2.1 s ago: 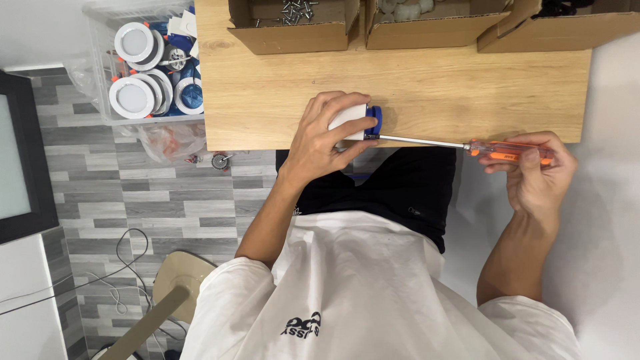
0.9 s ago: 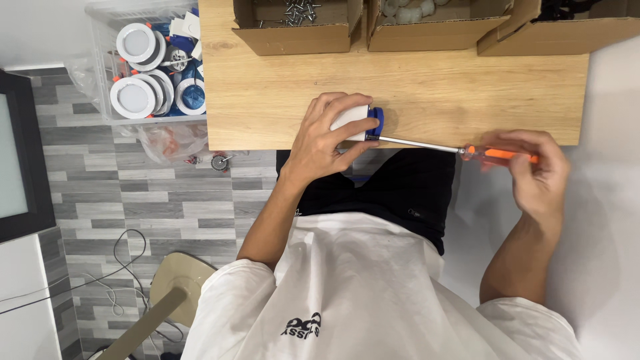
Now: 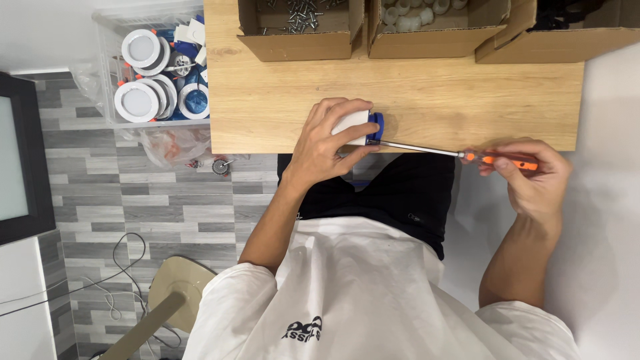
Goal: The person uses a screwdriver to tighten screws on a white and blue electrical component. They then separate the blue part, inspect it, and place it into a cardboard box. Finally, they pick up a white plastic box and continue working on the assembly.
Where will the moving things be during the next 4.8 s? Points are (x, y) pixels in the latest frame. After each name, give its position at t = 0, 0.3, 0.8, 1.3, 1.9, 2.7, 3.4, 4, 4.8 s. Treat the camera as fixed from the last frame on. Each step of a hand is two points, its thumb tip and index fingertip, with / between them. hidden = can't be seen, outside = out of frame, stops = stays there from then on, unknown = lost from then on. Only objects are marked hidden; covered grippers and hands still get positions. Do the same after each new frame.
orange-handled screwdriver: (465, 155) (466, 154) (466, 155) (466, 155) (467, 154) (468, 155) (469, 151) (468, 148) (484, 137)
right hand: (496, 159)/(501, 151) (497, 165)/(504, 146) (488, 171)/(509, 156) (494, 165)/(506, 153) (494, 164)/(508, 153) (496, 171)/(506, 150) (511, 149)/(499, 142) (517, 139)/(504, 144) (512, 149)/(527, 139)

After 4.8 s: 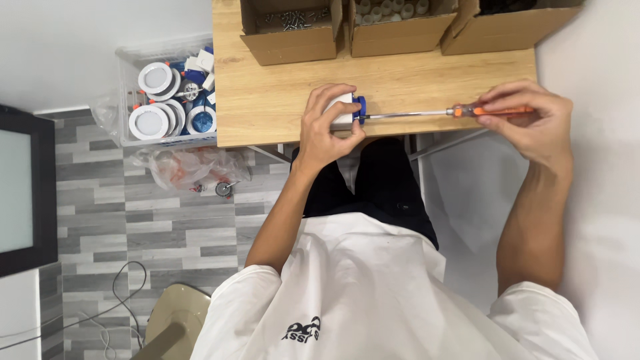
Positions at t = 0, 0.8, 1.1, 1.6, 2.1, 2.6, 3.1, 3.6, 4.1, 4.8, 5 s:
orange-handled screwdriver: (452, 112) (466, 120) (475, 112) (477, 117) (470, 117) (444, 128) (440, 135) (436, 136) stops
left hand: (356, 119)/(358, 111) (364, 121)/(360, 122) (330, 63)/(338, 63) (330, 68)/(325, 52) (370, 118)/(355, 93) (366, 128)/(356, 107) (365, 130)/(355, 112) stops
right hand: (477, 119)/(487, 107) (497, 115)/(505, 108) (511, 112)/(519, 105) (508, 120)/(515, 114) (507, 127)/(516, 118) (483, 132)/(487, 124) (475, 139)/(480, 130) (475, 129)/(465, 136) (461, 147)/(470, 143) (460, 149)/(472, 133) (471, 128)/(466, 133)

